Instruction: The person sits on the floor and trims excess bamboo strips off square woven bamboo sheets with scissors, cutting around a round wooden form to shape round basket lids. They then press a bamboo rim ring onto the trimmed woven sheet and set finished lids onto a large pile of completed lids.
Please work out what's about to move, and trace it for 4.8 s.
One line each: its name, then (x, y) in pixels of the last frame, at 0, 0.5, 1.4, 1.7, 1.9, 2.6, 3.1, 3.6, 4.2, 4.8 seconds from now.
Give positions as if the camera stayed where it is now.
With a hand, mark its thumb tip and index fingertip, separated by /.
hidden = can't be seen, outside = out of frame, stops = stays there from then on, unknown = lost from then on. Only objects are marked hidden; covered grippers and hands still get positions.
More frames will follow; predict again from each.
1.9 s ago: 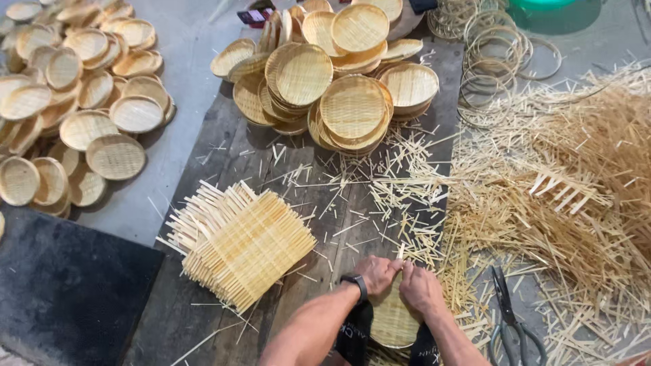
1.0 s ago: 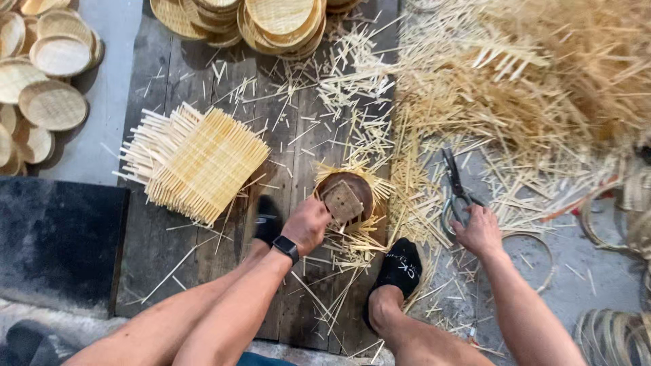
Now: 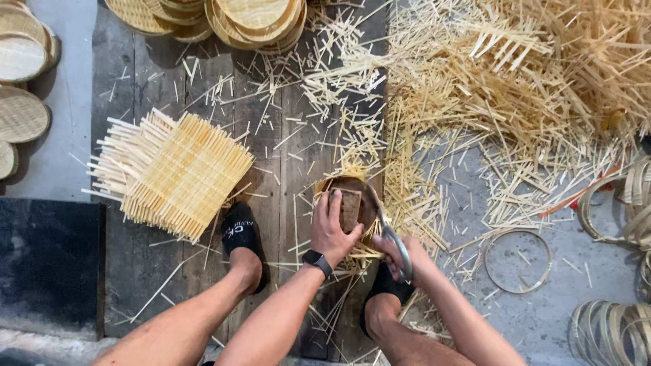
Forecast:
large metal scissors: (388, 232) (398, 213) (400, 202) (404, 199) (397, 199) (399, 205) (408, 203) (413, 199) (399, 210) (400, 203)
round woven bamboo lid: (352, 175) (383, 232) (366, 241) (355, 179) (349, 179) (349, 180) (347, 178) (346, 172) (347, 176) (351, 177)
left hand: (361, 228)/(337, 191) (362, 229)/(347, 189) (349, 230)/(355, 186) (368, 216)/(331, 183) (361, 218)/(330, 181) (358, 224)/(338, 186) (367, 218)/(332, 185) (363, 218)/(326, 182) (350, 229)/(353, 188) (362, 227)/(338, 187)
right hand: (379, 237)/(387, 252) (406, 234)/(430, 222) (410, 216)/(428, 207) (411, 216)/(432, 201) (417, 209)/(424, 200) (405, 222)/(427, 207) (411, 220)/(436, 204) (416, 215)/(438, 202) (408, 212)/(425, 203) (420, 209)/(424, 203)

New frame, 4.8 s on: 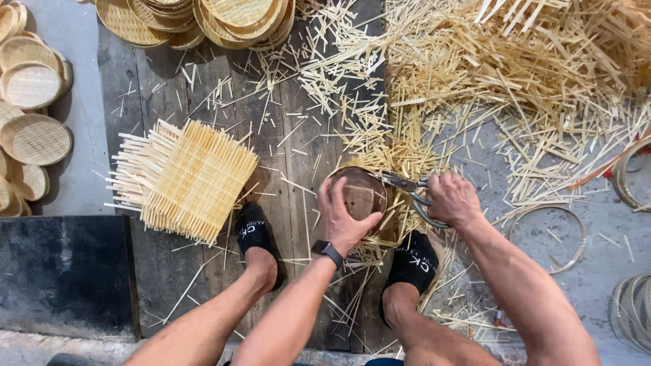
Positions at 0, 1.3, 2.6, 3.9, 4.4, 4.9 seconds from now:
large metal scissors: (413, 188) (411, 188) (458, 176) stops
round wooden form with block handle: (359, 198) (363, 204) (373, 211) hidden hidden hidden
round woven bamboo lid: (358, 167) (366, 174) (374, 188) (370, 209) (371, 210) (374, 216)
left hand: (374, 217)/(345, 178) (362, 228)/(358, 181) (353, 197)/(355, 187) (343, 174)/(350, 182) (343, 172)/(347, 185) (350, 178)/(351, 190)
right hand: (435, 193)/(439, 186) (434, 193)/(438, 188) (386, 205)/(392, 167) (388, 180)/(393, 181) (380, 171)/(383, 187) (396, 177)/(396, 199)

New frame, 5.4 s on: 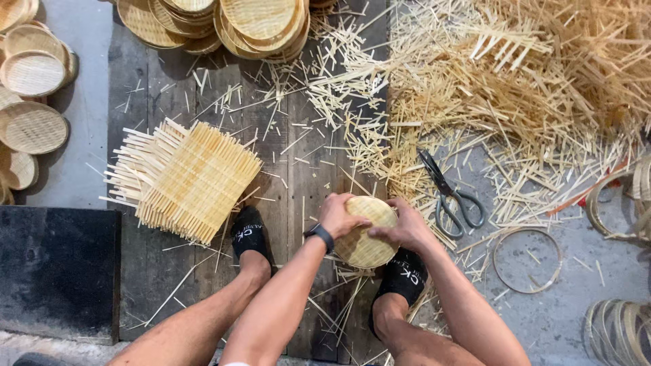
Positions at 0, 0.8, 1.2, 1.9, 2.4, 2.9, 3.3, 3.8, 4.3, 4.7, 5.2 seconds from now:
round wooden form with block handle: hidden hidden (367, 222) (389, 218) (404, 236) (373, 243) (328, 229) (310, 242) stops
round woven bamboo lid: (366, 233) (368, 232) (345, 221) (338, 214) (327, 202) (260, 11) stops
square woven bamboo sheet: (199, 182) (199, 182) (199, 182) (199, 182) (199, 182) (199, 182) (199, 182) (199, 176) (169, 148) (213, 175) (212, 176)
left hand: (370, 222)/(356, 200) (368, 215)/(353, 186) (322, 188)/(333, 185) (305, 191)/(320, 197) (304, 164)/(313, 170) (355, 187)/(359, 212) (325, 193)/(320, 186) (236, 201)/(215, 180) (160, 171)/(158, 162) (245, 211)/(216, 174) (243, 214)/(217, 176)
right hand: (372, 232)/(386, 204) (368, 231)/(382, 203) (364, 243)/(366, 222) (413, 233)/(407, 200) (438, 242)/(422, 221) (411, 236)/(397, 210) (374, 218)/(375, 223) (394, 226)/(386, 230) (400, 226)/(391, 228) stops

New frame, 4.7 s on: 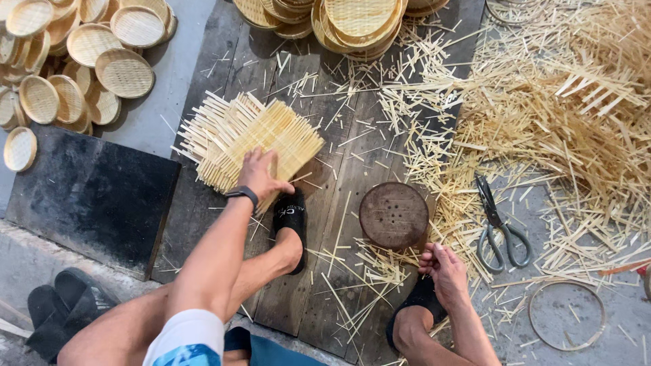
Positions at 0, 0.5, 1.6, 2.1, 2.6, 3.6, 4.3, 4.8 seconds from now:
square woven bamboo sheet: (271, 150) (267, 152) (235, 141) (370, 183) (394, 217) stops
bamboo rim ring: (567, 316) (567, 316) (567, 316) (567, 316) (567, 316) (546, 325) (425, 285) (417, 233)
left hand: (290, 192)/(272, 151) (286, 195)/(271, 154) (197, 134)/(189, 141) (319, 163)/(318, 163) (362, 208)/(345, 187) (373, 181)/(356, 160) (403, 184)/(413, 230) (386, 172)/(398, 198)
right hand: (439, 246)/(428, 247) (439, 248)/(428, 247) (440, 247)/(430, 247) (460, 226)/(446, 214) (429, 230)/(435, 218) (533, 308)/(527, 298) (424, 244)/(427, 235) (431, 195)/(439, 190)

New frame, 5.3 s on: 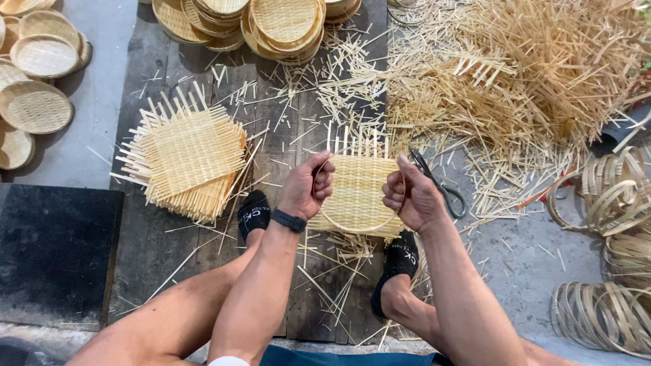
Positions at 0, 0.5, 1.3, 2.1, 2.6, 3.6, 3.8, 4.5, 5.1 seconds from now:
square woven bamboo sheet: (358, 193) (358, 193) (358, 193) (358, 193) (358, 193) (364, 170) (355, 175) (351, 181) (369, 167)
bamboo rim ring: (358, 198) (357, 207) (353, 193) (352, 196) (355, 199) (358, 178) (355, 178) (351, 183) hidden
left hand: (325, 151)/(328, 165) (334, 163)/(330, 179) (324, 188)/(321, 185) (322, 193)/(317, 187) (323, 193)/(321, 193) (347, 153)/(345, 155) (343, 152)/(342, 155) (342, 154)/(335, 164) (357, 185)/(353, 173)
right hand: (404, 159)/(400, 185) (393, 166)/(393, 187) (383, 187)/(387, 183) (381, 189)/(384, 184) (383, 191)/(387, 185) (335, 219)/(340, 185) (352, 172)/(350, 158) (356, 149)/(358, 168) (479, 181)/(491, 186)

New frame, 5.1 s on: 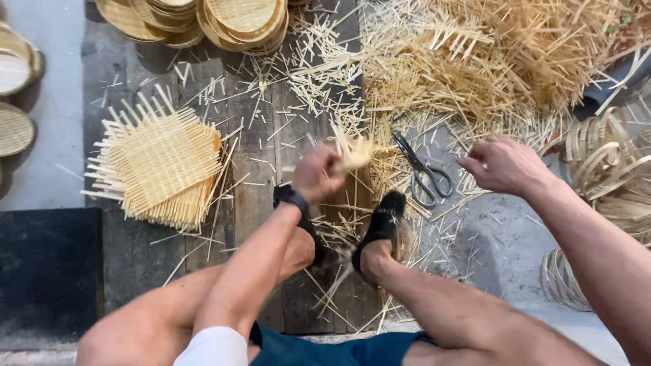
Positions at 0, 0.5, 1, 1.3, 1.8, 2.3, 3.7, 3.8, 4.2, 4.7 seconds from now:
large metal scissors: (420, 169) (420, 169) (420, 197) (390, 186) (390, 184) (394, 186) (392, 181) (385, 180) stops
round wooden form with block handle: hidden (336, 183) (351, 182) (352, 184) (353, 185) (354, 187) stops
square woven bamboo sheet: (349, 158) (353, 167) (369, 172) (351, 155) (373, 195) (373, 205) (349, 168) (349, 169) (329, 168) (331, 163)
left hand: (341, 176)/(335, 164) (344, 204)/(326, 168) (356, 208)/(360, 166) (357, 201)/(343, 165) (349, 205)/(354, 168) (346, 209)/(356, 175) (340, 212)/(354, 178) (335, 211)/(359, 181) (356, 204)/(336, 167) (339, 211)/(350, 174)
right hand: (462, 160)/(475, 164) (420, 196)/(436, 178) (409, 210)/(427, 210) (399, 201)/(416, 188) (403, 187)/(412, 182) (404, 194)/(414, 187) (398, 192)/(415, 177) (400, 188)/(411, 175) (400, 189)/(411, 175) (400, 194)/(410, 176)

